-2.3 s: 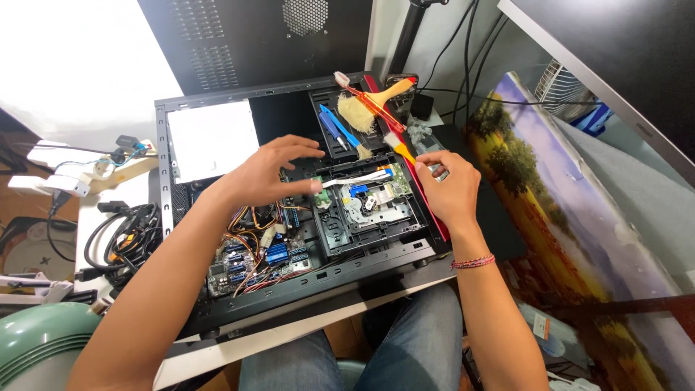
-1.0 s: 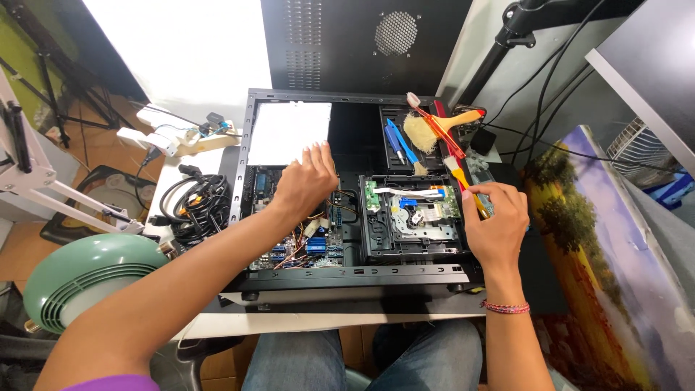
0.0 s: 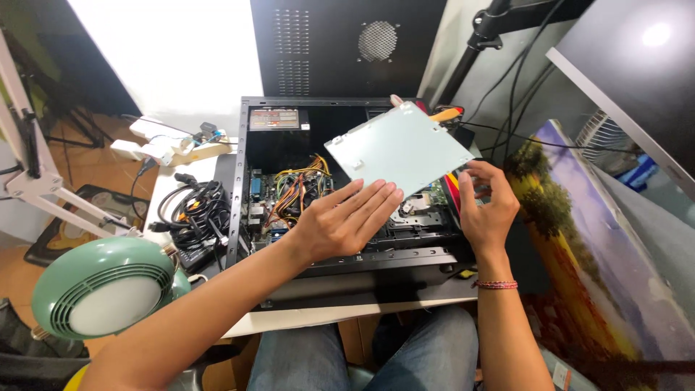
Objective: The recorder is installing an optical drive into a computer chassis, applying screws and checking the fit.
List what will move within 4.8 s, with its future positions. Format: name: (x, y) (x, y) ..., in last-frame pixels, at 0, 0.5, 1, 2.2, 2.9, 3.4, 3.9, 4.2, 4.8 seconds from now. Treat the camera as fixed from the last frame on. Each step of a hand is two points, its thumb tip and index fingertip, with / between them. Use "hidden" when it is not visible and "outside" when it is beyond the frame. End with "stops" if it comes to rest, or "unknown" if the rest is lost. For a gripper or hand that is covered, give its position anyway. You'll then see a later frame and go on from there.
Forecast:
silver metal optical drive cover: (399, 152) (456, 150) (415, 185) (406, 199) (398, 204) (405, 210) (404, 211) stops
left hand: (380, 209)/(397, 192) (396, 199)/(423, 189) (346, 158)/(348, 160) (366, 196)/(367, 177) (366, 196)/(369, 178) (367, 201)/(372, 179) stops
right hand: (463, 174)/(472, 165) (445, 178)/(441, 181) (447, 212)/(407, 176) (424, 227)/(391, 188) (424, 242)/(387, 208) (452, 203)/(449, 187) (440, 206)/(446, 194) (433, 207)/(444, 196) (437, 206)/(446, 190)

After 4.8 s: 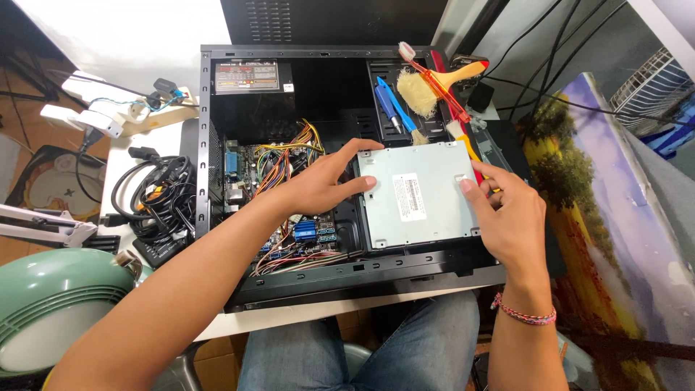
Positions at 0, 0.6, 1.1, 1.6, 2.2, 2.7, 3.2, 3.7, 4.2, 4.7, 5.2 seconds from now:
left hand: (374, 183)/(379, 148) (372, 185)/(379, 150) (373, 187)/(383, 151) (381, 193)/(381, 146) (381, 195)/(387, 147) (378, 167)/(381, 133) (500, 186)/(501, 180) (511, 134)/(513, 128) (514, 135)/(513, 129) (504, 140)/(506, 133) (499, 140)/(503, 134)
right hand: (464, 184)/(475, 164) (460, 186)/(471, 165) (455, 189)/(469, 170) (453, 189)/(468, 166) (453, 190)/(468, 164) (475, 188)/(479, 178) (587, 170)/(572, 183) (493, 153)/(497, 143) (476, 138)/(478, 140) (479, 148)/(477, 144) (482, 149)/(479, 140)

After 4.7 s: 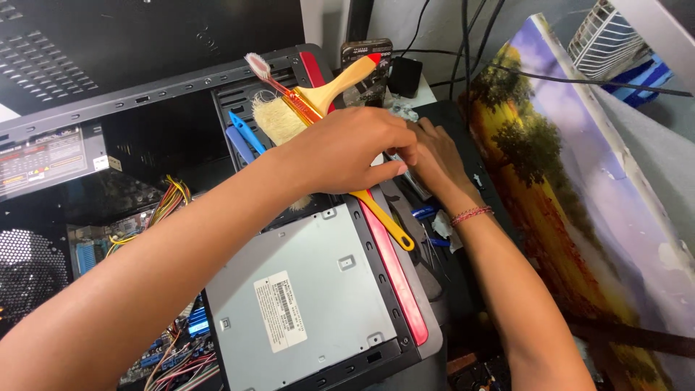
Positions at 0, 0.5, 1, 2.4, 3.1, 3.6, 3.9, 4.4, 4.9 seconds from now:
silver metal optical drive cover: (299, 301) (299, 301) (299, 301) (317, 269) (315, 284) stops
small metal screw: hidden hidden (426, 148) (187, 238) hidden hidden hidden (345, 274) (345, 271)
left hand: (400, 172)/(403, 161) (393, 174)/(398, 163) (374, 183)/(379, 174) (242, 292)/(222, 232) (229, 388)/(233, 248) (232, 376)/(239, 251) (232, 378)/(238, 251) (234, 379)/(237, 245) (229, 380)/(239, 246)
right hand: (403, 152)/(399, 146) (406, 153)/(400, 143) (432, 141)/(432, 141) (198, 243)/(194, 232) (344, 252)/(349, 241) (332, 259)/(328, 250) (342, 253)/(342, 243) (355, 274)/(362, 267) (357, 271)/(365, 261)

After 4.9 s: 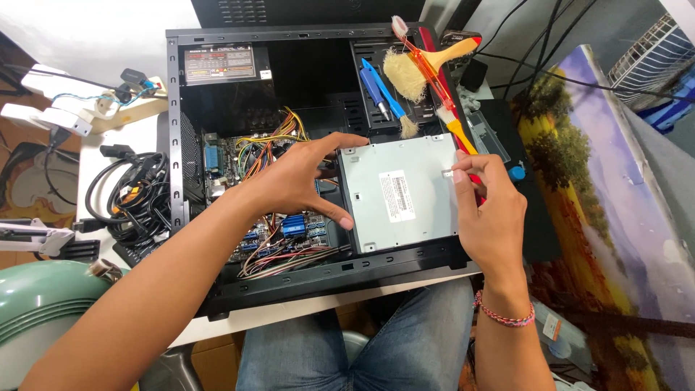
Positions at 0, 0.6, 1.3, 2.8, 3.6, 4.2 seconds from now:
small metal screw: (446, 172) (444, 171) (452, 175) (346, 149) stops
left hand: (350, 231)/(366, 144) (351, 230)/(365, 147) (354, 230)/(369, 148) (360, 171)/(343, 158) (362, 176)/(343, 167) (361, 175)/(343, 159)
right hand: (458, 170)/(463, 167) (457, 171)/(462, 165) (462, 174)/(466, 169) (360, 154)/(353, 143) stops

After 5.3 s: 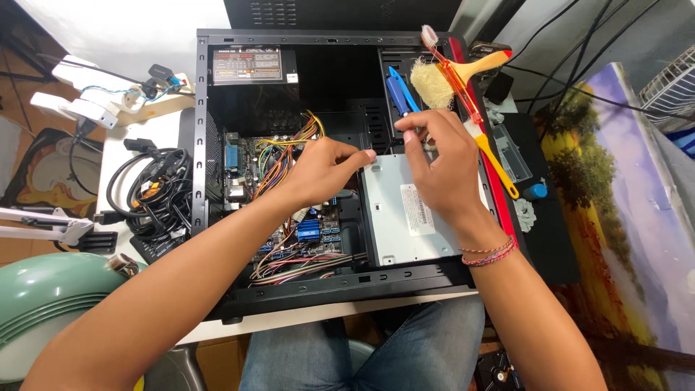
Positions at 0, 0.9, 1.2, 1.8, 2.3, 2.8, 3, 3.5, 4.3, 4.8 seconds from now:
blue-handled screwdriver: (397, 97) (397, 97) (397, 97) (395, 77) (393, 68) (412, 120) (406, 125) (400, 127) (389, 131) (391, 133)
left hand: (373, 155)/(364, 166) (372, 169)/(367, 174) (368, 183)/(368, 169) (371, 179)/(370, 160) (372, 183)/(367, 164) stops
right hand: (407, 134)/(402, 128) (432, 122)/(426, 116) (416, 103)/(415, 96) (395, 94)/(410, 96) (387, 81)/(383, 65) (405, 121)/(406, 120) (392, 134)/(395, 133) (385, 135)/(389, 134) (371, 147)/(387, 135) (396, 130)/(394, 98)

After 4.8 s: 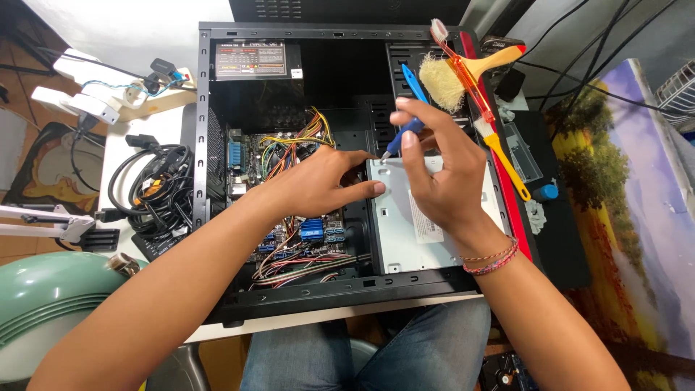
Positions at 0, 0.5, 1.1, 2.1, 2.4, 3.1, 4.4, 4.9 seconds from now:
right hand: (406, 135)/(405, 103) (390, 139)/(406, 119) (393, 143)/(395, 103) (389, 144)/(389, 111) (383, 145)/(394, 115) (395, 136)/(398, 106) (392, 139)/(403, 122) (390, 137)/(416, 134)

